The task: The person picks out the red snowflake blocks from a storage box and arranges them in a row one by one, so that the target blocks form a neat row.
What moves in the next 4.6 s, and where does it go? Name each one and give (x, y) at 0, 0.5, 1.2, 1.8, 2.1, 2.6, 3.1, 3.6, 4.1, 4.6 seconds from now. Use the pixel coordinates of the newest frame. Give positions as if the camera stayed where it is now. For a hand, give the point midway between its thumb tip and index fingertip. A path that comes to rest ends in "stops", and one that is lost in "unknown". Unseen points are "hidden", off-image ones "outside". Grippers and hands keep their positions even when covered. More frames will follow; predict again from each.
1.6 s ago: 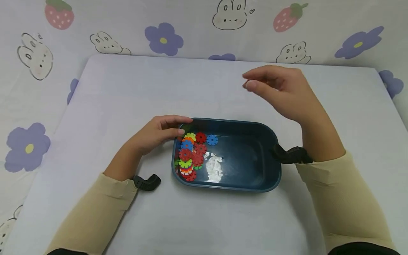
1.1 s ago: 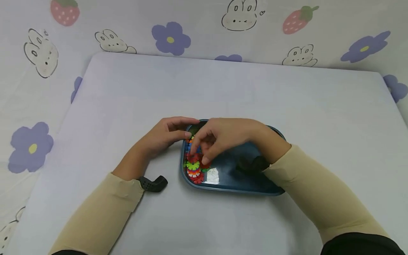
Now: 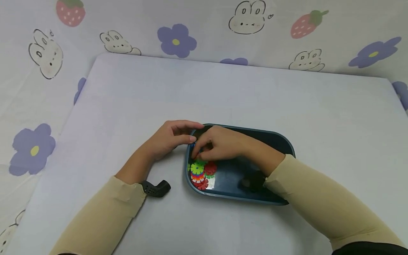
red snowflake block: hidden hidden (203, 148) (245, 104) (271, 90) (273, 103) (268, 105) stops
right hand: (200, 155) (200, 155) (205, 150) (242, 107) (265, 95) (268, 104) (266, 106) (267, 106) (278, 91) (227, 133)

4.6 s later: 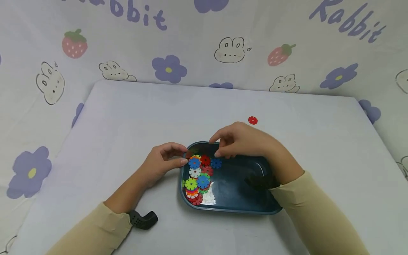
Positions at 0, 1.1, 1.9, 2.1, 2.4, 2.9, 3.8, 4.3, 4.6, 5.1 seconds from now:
red snowflake block: (205, 161) (205, 162) (215, 159) (218, 156) (237, 144) (273, 109) (263, 122) stops
right hand: (216, 147) (207, 164) (215, 161) (218, 158) (232, 143) (266, 110) (259, 121) (261, 122) (262, 122) (263, 120)

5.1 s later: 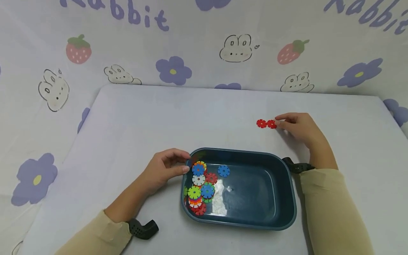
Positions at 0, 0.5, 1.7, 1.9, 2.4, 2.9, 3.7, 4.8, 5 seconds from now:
red snowflake block: (211, 178) (211, 178) (213, 176) (212, 176) (212, 177) (209, 177) (208, 170) (251, 122) (274, 108)
right hand: (273, 121) (268, 118) (213, 174) (213, 175) (215, 177) (212, 178) (207, 170) (247, 125) (266, 111)

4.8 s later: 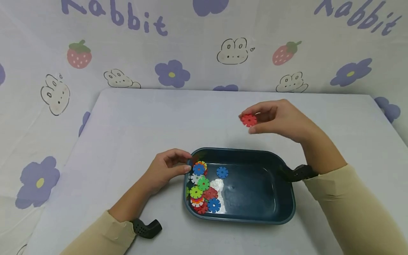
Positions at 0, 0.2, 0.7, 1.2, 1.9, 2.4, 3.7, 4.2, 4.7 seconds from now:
red snowflake block: (249, 120) (270, 106) (284, 116) (280, 121) stops
right hand: (245, 124) (263, 110) (276, 116) (272, 121) (273, 123) (273, 123) (259, 106) (213, 169) (213, 190)

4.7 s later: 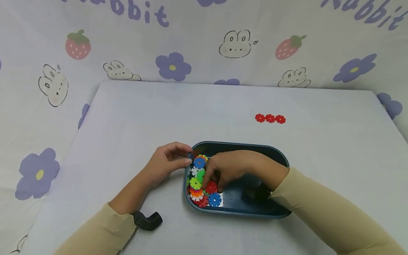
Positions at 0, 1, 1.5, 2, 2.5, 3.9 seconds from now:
red snowflake block: (211, 187) (208, 172) (211, 158) (224, 150) (278, 106) (290, 119)
right hand: (212, 185) (209, 173) (210, 160) (223, 151) (270, 111) (285, 118)

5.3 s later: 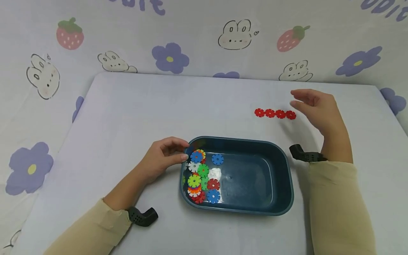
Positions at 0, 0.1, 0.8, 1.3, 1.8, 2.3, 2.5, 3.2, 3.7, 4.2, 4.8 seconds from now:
red snowflake block: (214, 185) (214, 185) (214, 185) (214, 185) (212, 182) (208, 173) (208, 170) (223, 146) (268, 114) (302, 106) (302, 115)
right hand: (286, 99) (285, 96) (209, 156) (210, 179) (212, 177) (211, 171) (211, 169) (221, 146) (263, 116) (294, 107) (295, 115)

